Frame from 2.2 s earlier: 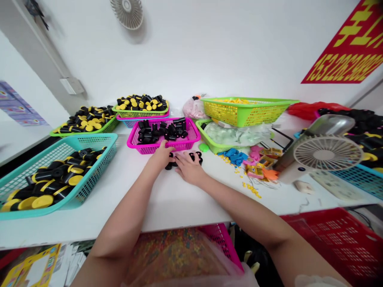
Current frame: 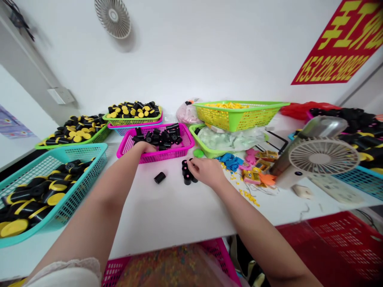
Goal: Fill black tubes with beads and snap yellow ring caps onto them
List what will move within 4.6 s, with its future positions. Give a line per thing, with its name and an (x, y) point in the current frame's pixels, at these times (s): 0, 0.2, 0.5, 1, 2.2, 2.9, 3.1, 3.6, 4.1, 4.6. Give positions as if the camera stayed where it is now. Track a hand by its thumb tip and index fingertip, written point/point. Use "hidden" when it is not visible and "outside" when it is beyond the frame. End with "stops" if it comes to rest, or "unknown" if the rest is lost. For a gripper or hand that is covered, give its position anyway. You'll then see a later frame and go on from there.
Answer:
handful of black tubes: hidden (146, 147) (137, 135) (146, 175) hidden hidden hidden hidden hidden hidden
black tube: (160, 178) (160, 178) (160, 178) (160, 178) (183, 173) (199, 183) stops
black tube: hidden hidden hidden hidden (172, 179) (187, 189) stops
black tube: hidden hidden hidden hidden (146, 172) (146, 172) (146, 172) (149, 171) (182, 223) (207, 194)
black tube: hidden hidden hidden hidden (140, 167) (140, 167) (140, 167) (156, 187) (176, 213) (186, 202)
left hand: (160, 153)/(159, 151) (158, 145)/(157, 144) (145, 146)/(147, 136) (150, 192)/(154, 166) (177, 183)/(176, 171) (189, 199)/(184, 179) (194, 200)/(186, 177) (155, 172)/(149, 166) (186, 233)/(176, 206) (189, 206)/(187, 197)
right hand: (189, 162)/(194, 169) (190, 161)/(195, 168) (190, 160)/(196, 168) (188, 163)/(194, 170) (188, 179)/(190, 169) (200, 190)/(206, 189) (200, 190)/(205, 191) (201, 188)/(204, 190) (186, 222)/(176, 219) (207, 200)/(205, 189)

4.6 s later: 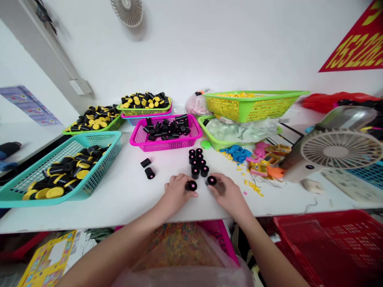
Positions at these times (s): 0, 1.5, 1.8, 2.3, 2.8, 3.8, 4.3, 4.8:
pink plastic basket: (166, 132) (166, 132) (166, 132) (166, 132) (163, 131) (154, 129) stops
black tube: (191, 186) (198, 179) (198, 179) (198, 179) (198, 179) hidden hidden hidden
black tube: (150, 173) (139, 182) (172, 187) (189, 181) stops
black tube: (145, 163) (141, 167) (161, 180) (182, 183) stops
left hand: (194, 191)/(193, 183) (145, 168)/(146, 166) (162, 181)/(158, 169) (177, 176)/(174, 162) (147, 149)/(150, 146) (143, 148)/(147, 148) (143, 148)/(148, 146) (143, 148)/(148, 143)
right hand: (211, 186)/(210, 176) (137, 187)/(138, 172) (171, 192)/(166, 182) (187, 179)/(185, 166) (193, 131)/(197, 130) (161, 146)/(164, 133) (157, 141)/(159, 137) (151, 127)/(157, 129)

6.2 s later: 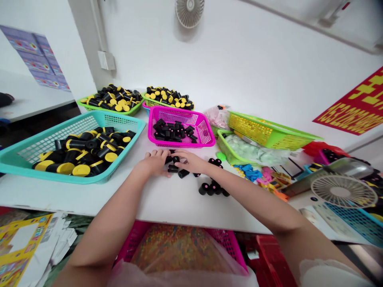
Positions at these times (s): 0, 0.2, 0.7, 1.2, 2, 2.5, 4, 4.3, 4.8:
black tube: hidden hidden (179, 160) (201, 168) hidden hidden hidden hidden hidden
black tube: hidden hidden hidden hidden hidden (194, 154) (201, 159) (201, 161) hidden
black tube: hidden hidden hidden (163, 149) (163, 149) (163, 149) (161, 148) (194, 159) (198, 163)
left hand: (170, 176)/(170, 157) (174, 177)/(177, 161) (178, 169)/(177, 160) (189, 178)/(189, 177) (186, 160)/(190, 160) (181, 170)/(184, 165) (161, 152)/(160, 140) (192, 165)/(194, 160) (179, 160)/(193, 156)
right hand: (176, 168)/(170, 156) (179, 168)/(174, 158) (191, 163)/(187, 157) (202, 173)/(198, 168) (201, 166)/(199, 167) (193, 161)/(189, 157) (202, 160)/(201, 156) (200, 159)/(201, 156) (202, 141)/(199, 144)

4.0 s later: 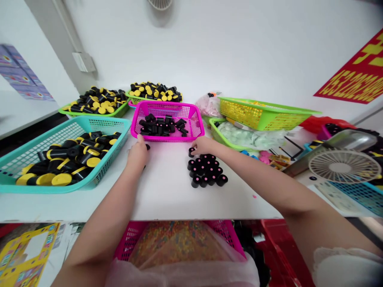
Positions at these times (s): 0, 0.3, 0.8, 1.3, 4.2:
black tube: (147, 147) (182, 153) (187, 157) (187, 157) hidden
black tube: (138, 167) (138, 167) (138, 167) (149, 158) hidden
left hand: (149, 150)/(147, 138) (182, 159)/(184, 154) (167, 156)/(182, 150) (154, 162)/(155, 154) unknown
right hand: (192, 153)/(192, 149) (191, 152)/(192, 149) (190, 133)/(189, 136) (176, 131)/(177, 128) (153, 121)/(155, 120)

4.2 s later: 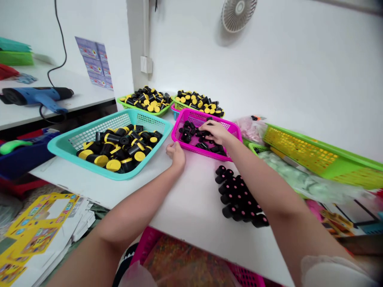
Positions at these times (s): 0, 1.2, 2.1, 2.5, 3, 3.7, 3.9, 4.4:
handful of black tubes: (203, 134) (222, 175) (208, 172) (217, 167) (209, 168) hidden hidden hidden
black tube: hidden (193, 181) (195, 177) (198, 179) (206, 181) (199, 189) (195, 191) (183, 196)
right hand: (197, 131)/(199, 130) (224, 160)/(220, 151) (212, 181)/(205, 174) (222, 171)/(217, 163) (212, 179)/(210, 172) (204, 192)/(202, 182) (200, 196)/(197, 186) (185, 207)/(178, 196)

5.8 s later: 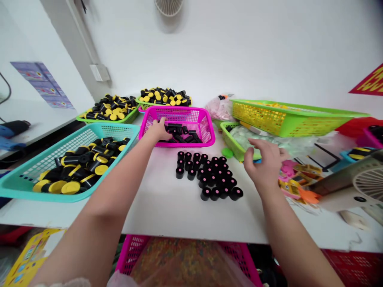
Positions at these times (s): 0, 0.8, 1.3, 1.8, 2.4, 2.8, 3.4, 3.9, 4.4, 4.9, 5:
clear bag of colorful beads: (183, 264) (183, 264) (183, 264) (183, 264) (183, 264) (183, 264) (183, 264) (183, 264) (183, 264) (182, 284) outside
handful of black tubes: (163, 130) (162, 132) (164, 133) (200, 216) (169, 185) (175, 186) (174, 183) (174, 197) (180, 199) (194, 208) (194, 208)
black tube: hidden hidden hidden (200, 203) (209, 176) (194, 182) (186, 182) (187, 183) stops
black tube: hidden hidden hidden hidden hidden hidden hidden (189, 200) (197, 198) (205, 208) (205, 208)
left hand: (172, 136)/(168, 123) (169, 137)/(167, 131) (162, 127)/(171, 121) (194, 230)/(190, 190) (184, 193)/(174, 175) (186, 194)/(179, 180) (181, 187)/(178, 177) (182, 203)/(178, 189) (186, 207)/(186, 193) (180, 232)/(183, 226) outside
right hand: (247, 149)/(245, 140) (240, 151)/(234, 146) (236, 153)/(230, 147) (200, 208)/(190, 188) (203, 186)/(203, 170) (191, 189)/(186, 183) (186, 189)/(185, 177) (190, 203)/(185, 190) (197, 202)/(192, 190) outside outside

